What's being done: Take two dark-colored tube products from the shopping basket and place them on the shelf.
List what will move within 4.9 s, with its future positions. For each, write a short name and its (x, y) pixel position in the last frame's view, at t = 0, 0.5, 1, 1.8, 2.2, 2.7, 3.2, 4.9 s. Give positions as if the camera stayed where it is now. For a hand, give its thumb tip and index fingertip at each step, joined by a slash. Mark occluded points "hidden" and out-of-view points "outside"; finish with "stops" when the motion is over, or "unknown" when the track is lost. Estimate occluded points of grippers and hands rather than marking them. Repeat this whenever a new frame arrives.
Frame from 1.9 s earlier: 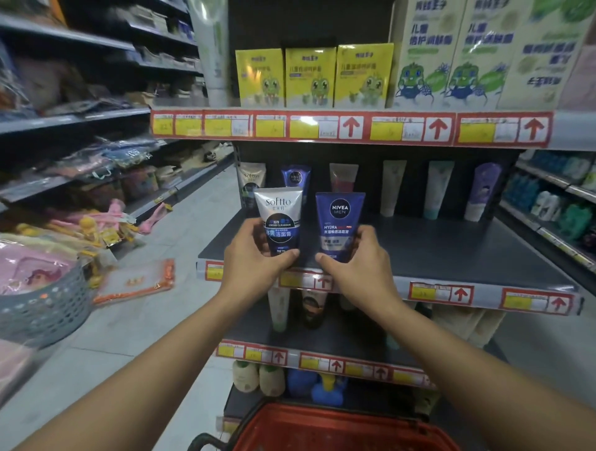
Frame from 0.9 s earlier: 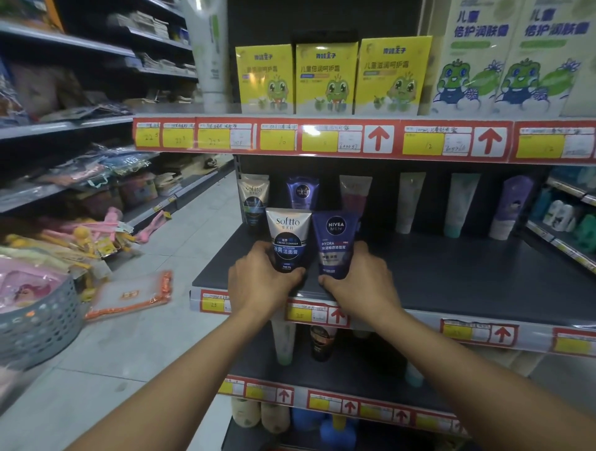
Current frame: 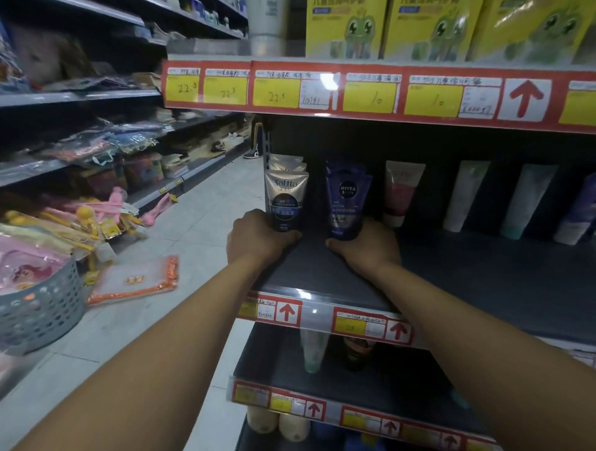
left hand: (303, 231)/(274, 224) (299, 229)/(275, 217) (297, 227)/(273, 216) (287, 237)/(274, 234) (303, 261)/(297, 250) (364, 310)/(355, 284) (438, 410)/(425, 393) outside
right hand: (323, 241)/(341, 225) (325, 238)/(349, 221) (327, 237)/(347, 222) (334, 249)/(359, 230) (370, 270)/(376, 257) (443, 316)/(447, 303) (498, 417)/(501, 402) outside

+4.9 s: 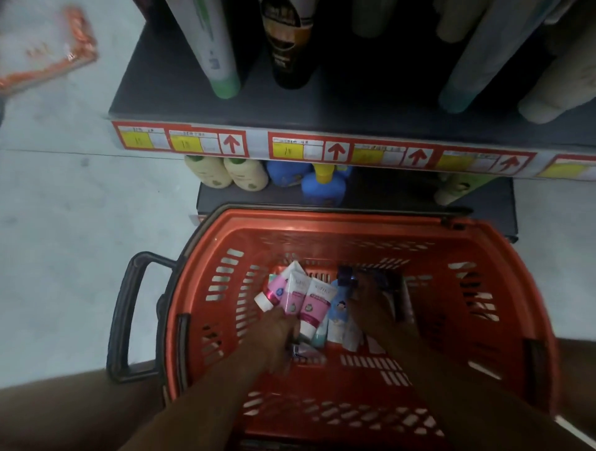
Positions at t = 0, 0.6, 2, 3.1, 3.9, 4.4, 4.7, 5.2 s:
silver and black Softto tube: (305, 353) (307, 330) (299, 285) (297, 275) (186, 191) hidden hidden hidden
blue Nivea Men tube: (352, 277) hidden (354, 287) (375, 272) (422, 153) hidden hidden hidden
left hand: (287, 347)/(293, 335) (294, 336)/(297, 321) (307, 324)/(311, 306) (323, 317)/(295, 293) (275, 271)/(219, 213) unknown
right hand: (347, 298)/(353, 275) (353, 277)/(369, 276) (347, 313)/(351, 300) (358, 322)/(368, 294) (355, 261)/(426, 191) unknown

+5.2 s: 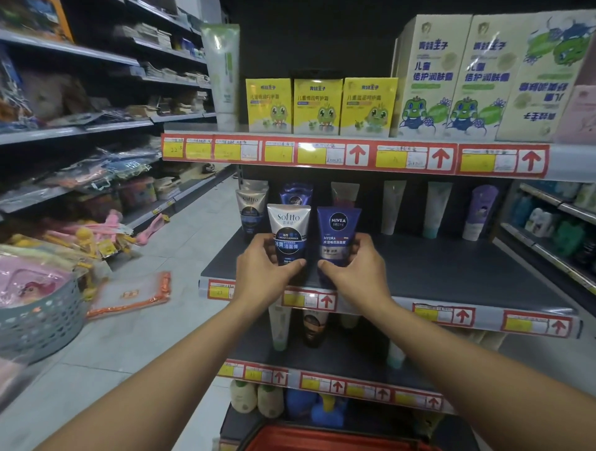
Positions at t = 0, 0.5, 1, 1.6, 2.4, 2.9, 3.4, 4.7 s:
silver and black Softto tube: (289, 233) (292, 240) (281, 237) (248, 225) (244, 220) stops
blue Nivea Men tube: (336, 235) (332, 241) (318, 238) (289, 226) stops
left hand: (302, 259)/(276, 235) (304, 266)/(279, 241) (293, 261)/(267, 244) (261, 248)/(236, 230) (258, 242)/(234, 227) (255, 242)/(232, 231) (254, 241)/(233, 230) (258, 269)/(252, 245)
right hand: (318, 263)/(344, 238) (317, 268)/(341, 244) (305, 268)/(327, 250) (279, 254)/(300, 237) (277, 253)/(296, 236) (279, 252)/(294, 238) (279, 251)/(293, 237) (318, 268)/(321, 252)

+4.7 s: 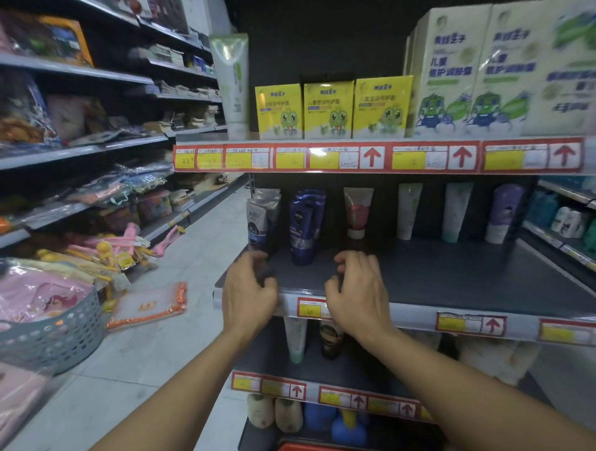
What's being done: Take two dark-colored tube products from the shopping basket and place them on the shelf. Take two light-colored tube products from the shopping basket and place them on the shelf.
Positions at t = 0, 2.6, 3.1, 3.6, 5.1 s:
pink Softto tube with blue dot: hidden outside outside outside (378, 435)
left hand: (272, 279)/(265, 254) outside outside outside outside/(368, 444)

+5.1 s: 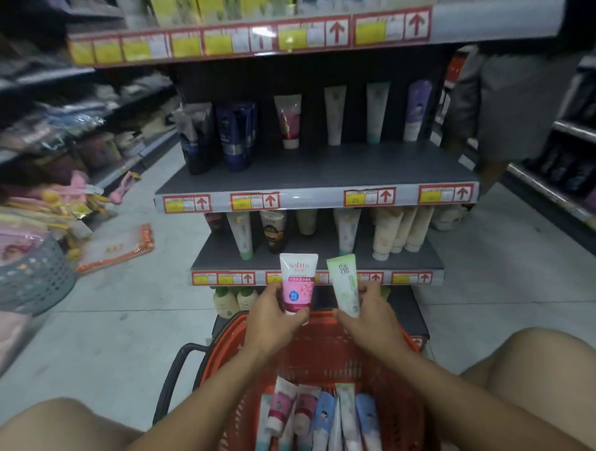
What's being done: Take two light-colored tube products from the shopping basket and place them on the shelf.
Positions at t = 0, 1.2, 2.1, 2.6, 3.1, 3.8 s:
pink Softto tube with blue dot: (298, 282) (297, 134) (295, 138) (290, 127) (289, 122) (288, 120)
white and pale green tube: (345, 284) (350, 125) (344, 133) (339, 121) (336, 116) (335, 116)
left hand: (308, 312)/(292, 290) (308, 161)/(289, 137) (307, 163)/(287, 152) (303, 151)/(284, 139) (302, 144)/(284, 139) (299, 141)/(284, 139)
right hand: (333, 312)/(355, 291) (333, 152)/(360, 132) (332, 164)/(349, 154) (329, 149)/(347, 141) (325, 145)/(345, 135) (329, 144)/(344, 138)

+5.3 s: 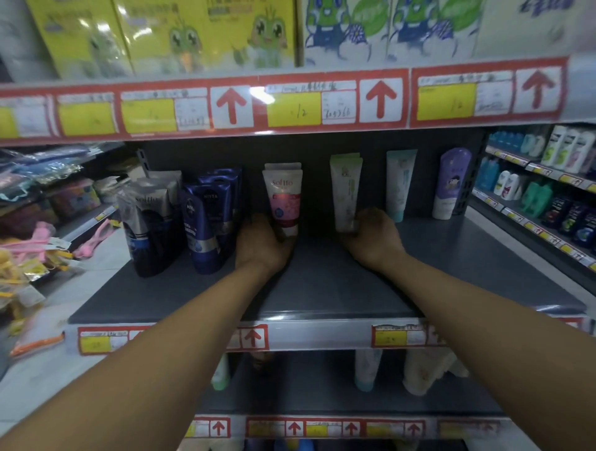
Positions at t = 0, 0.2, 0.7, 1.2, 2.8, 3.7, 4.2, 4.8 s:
left hand: (297, 233)/(271, 228) (292, 250)/(282, 235) (280, 291)/(275, 272) (294, 424)/(293, 398) outside outside outside outside
right hand: (339, 230)/(354, 233) (348, 245)/(354, 235) (366, 292)/(366, 274) (334, 432)/(332, 405) outside outside outside outside

